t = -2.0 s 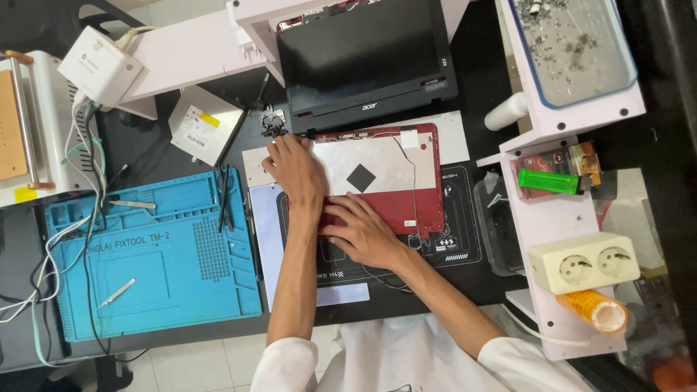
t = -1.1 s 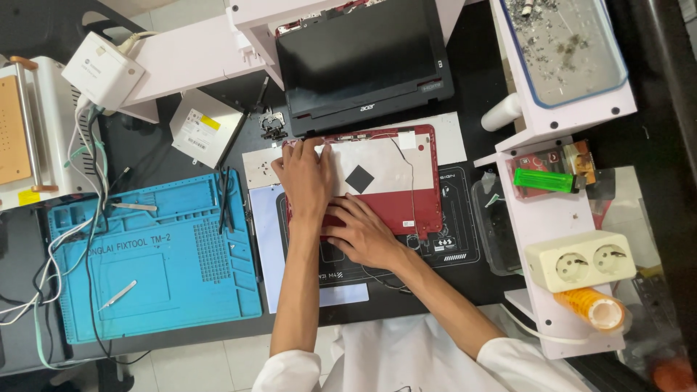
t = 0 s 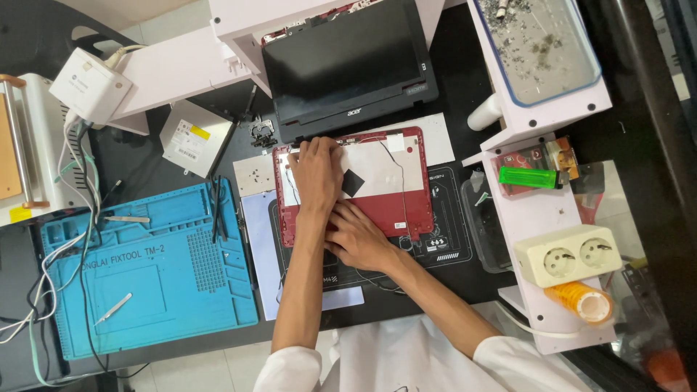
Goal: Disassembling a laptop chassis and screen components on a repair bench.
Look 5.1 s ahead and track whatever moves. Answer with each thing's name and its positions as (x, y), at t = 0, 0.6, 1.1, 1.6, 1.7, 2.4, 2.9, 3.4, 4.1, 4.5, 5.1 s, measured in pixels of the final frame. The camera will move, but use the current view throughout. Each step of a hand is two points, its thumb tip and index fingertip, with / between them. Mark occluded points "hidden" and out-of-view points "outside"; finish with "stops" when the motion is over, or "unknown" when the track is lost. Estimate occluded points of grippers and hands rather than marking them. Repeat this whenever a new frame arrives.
thin display cable and wires: (381, 285) (381, 285) (381, 285) (381, 285) (381, 285) (339, 233) (332, 132) (373, 207) (355, 202) (362, 195) (344, 212)
left hand: (337, 150)/(334, 149) (345, 144)/(344, 142) (367, 176)/(368, 173) (412, 235)/(398, 231) (415, 255)/(405, 246) (303, 269)/(321, 256) (341, 187)/(342, 154) (344, 204)/(341, 207) (401, 162)/(387, 172) (381, 147)/(380, 151) (330, 163)/(335, 168)
right hand: (328, 247)/(322, 238) (328, 247)/(322, 237) (331, 249)/(326, 239) (320, 249)/(310, 240) (320, 250)/(311, 240) (334, 250)/(325, 234) (407, 247)/(422, 255) (411, 233)/(416, 234) (376, 241)/(376, 231) (379, 228)/(377, 219) (378, 233)/(371, 219)

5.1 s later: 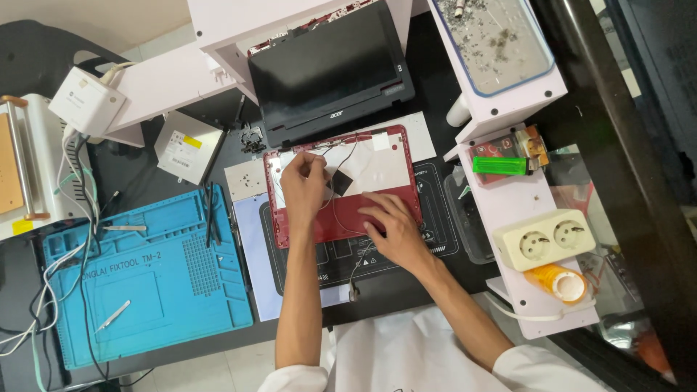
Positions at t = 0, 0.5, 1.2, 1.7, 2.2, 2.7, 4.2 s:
thin display cable and wires: (335, 207) (332, 219) (328, 217) (323, 216) (339, 225) (337, 232) (315, 94)
left hand: (320, 159)/(325, 165) (307, 185)/(311, 196) (263, 179)/(268, 181) (276, 203)/(277, 207) (286, 222)/(278, 217) (348, 254)/(345, 247) (278, 231)/(272, 223)
right hand: (369, 225)/(361, 211) (368, 224)/(363, 211) (370, 228)/(372, 221) (363, 176)/(359, 170) (386, 194)/(383, 152) (400, 209)/(372, 183) (426, 203)/(437, 175)

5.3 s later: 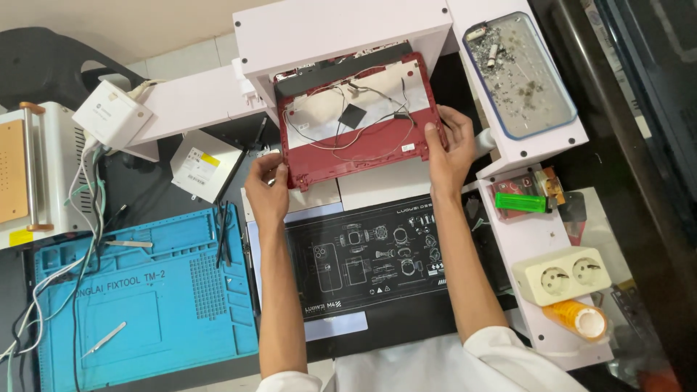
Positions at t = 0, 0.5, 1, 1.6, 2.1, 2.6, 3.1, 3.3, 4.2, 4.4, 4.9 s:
red laptop lid with foil lining: (357, 122) (355, 105) (356, 103) stops
left hand: (282, 166)/(279, 157) (292, 154)/(284, 144) (292, 156)/(287, 144) (275, 173)/(276, 167) (350, 265)/(339, 241) (348, 266)/(339, 243) (341, 260)/(330, 241) (334, 241)/(329, 230) (297, 129)/(288, 133) (293, 129)/(294, 140) (294, 130)/(295, 142)
right hand: (429, 125)/(443, 109) (418, 122)/(431, 95) (428, 120)/(436, 101) (443, 154)/(445, 137) (376, 257)/(377, 223) (419, 239)/(401, 229) (401, 230)/(399, 229) (403, 208)/(400, 202) (424, 87)/(421, 96) stops

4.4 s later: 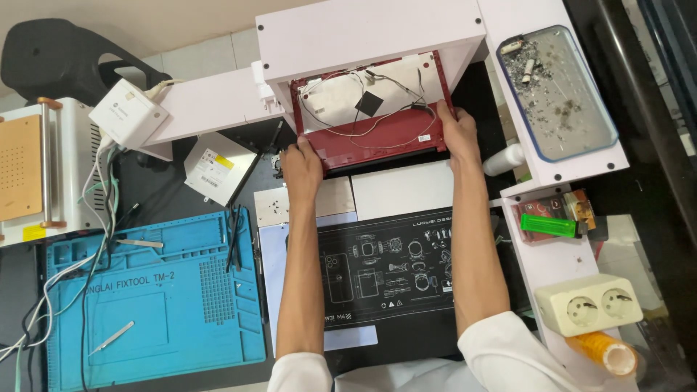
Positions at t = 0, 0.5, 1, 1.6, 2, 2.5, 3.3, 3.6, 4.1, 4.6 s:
red laptop lid with foil lining: (372, 109) (371, 111) (372, 111) (375, 118) (383, 165) (373, 236) (375, 243) (373, 237) stops
red laptop base chassis: hidden hidden hidden hidden (378, 107) (369, 174) (370, 183) (368, 177) stops
left hand: (302, 138)/(303, 148) (303, 139)/(304, 150) (301, 141)/(303, 149) (300, 150)/(307, 157) (300, 196)/(307, 202) (297, 266)/(302, 263) (290, 240)/(287, 255) (289, 151)/(281, 130) (295, 138)/(281, 120) (309, 141)/(311, 135)
right hand: (441, 101)/(439, 106) (441, 105)/(439, 107) (443, 107)/(444, 105) (450, 114)/(455, 106) (462, 177)/(465, 166) (450, 246)/(450, 235) (450, 200)/(455, 186) (432, 127)/(441, 106) (439, 113)/(442, 98) (412, 131)/(420, 112)

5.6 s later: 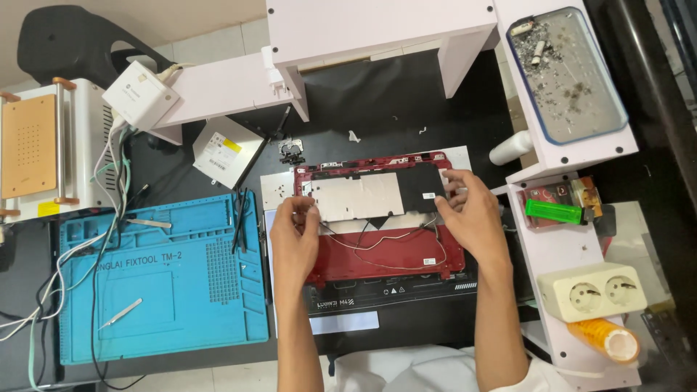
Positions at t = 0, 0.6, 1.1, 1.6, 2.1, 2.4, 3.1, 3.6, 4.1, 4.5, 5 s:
red laptop lid with foil lining: (378, 223) (378, 223) (378, 223) (378, 223) (373, 228) (371, 230) (372, 227) (376, 197) (396, 192) stops
red laptop base chassis: (371, 164) (371, 164) (371, 164) (371, 164) (364, 167) (364, 169) (366, 169) (370, 140) (379, 135) stops
silver and black keyboard plate: (376, 194) (368, 207) stops
bunch of metal hinges: hidden (284, 154) (262, 150) (356, 213) (382, 175) stops
left hand: (313, 209)/(310, 203) (284, 164)/(277, 139) (264, 155)/(262, 147) (346, 255)/(358, 229) (290, 243)/(286, 226) (283, 250)/(283, 244) (308, 242)/(290, 227) (311, 215)/(293, 199) (306, 211)/(309, 214) (417, 242)/(404, 198) (358, 201)/(364, 211)
right hand: (438, 199)/(445, 175) (348, 159)/(350, 140) (360, 166)/(361, 149) (454, 203)/(462, 186) (434, 213)/(446, 189) (437, 214)/(446, 191) (442, 214)/(449, 190) (444, 183)/(448, 158) (462, 171)/(459, 167) (395, 214)/(369, 191) (420, 215)/(411, 192)

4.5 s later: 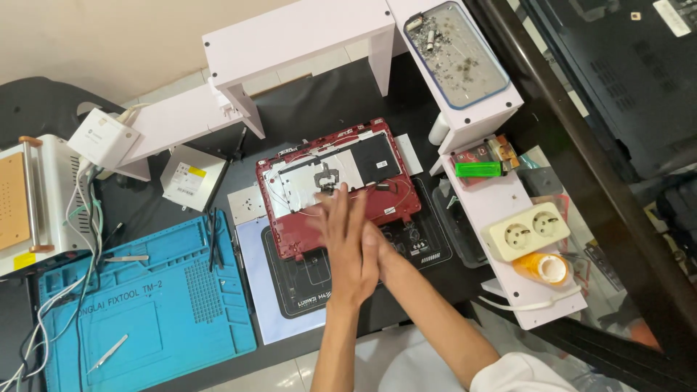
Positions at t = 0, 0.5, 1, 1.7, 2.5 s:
closed black Acer laptop: (675, 234) (675, 234) (675, 234) outside outside
left hand: (361, 228)/(344, 192) (311, 204)/(322, 213) (644, 148)/(658, 102) outside (640, 152)/(589, 113)
right hand: (343, 208)/(321, 194) (364, 205)/(356, 187) outside outside outside

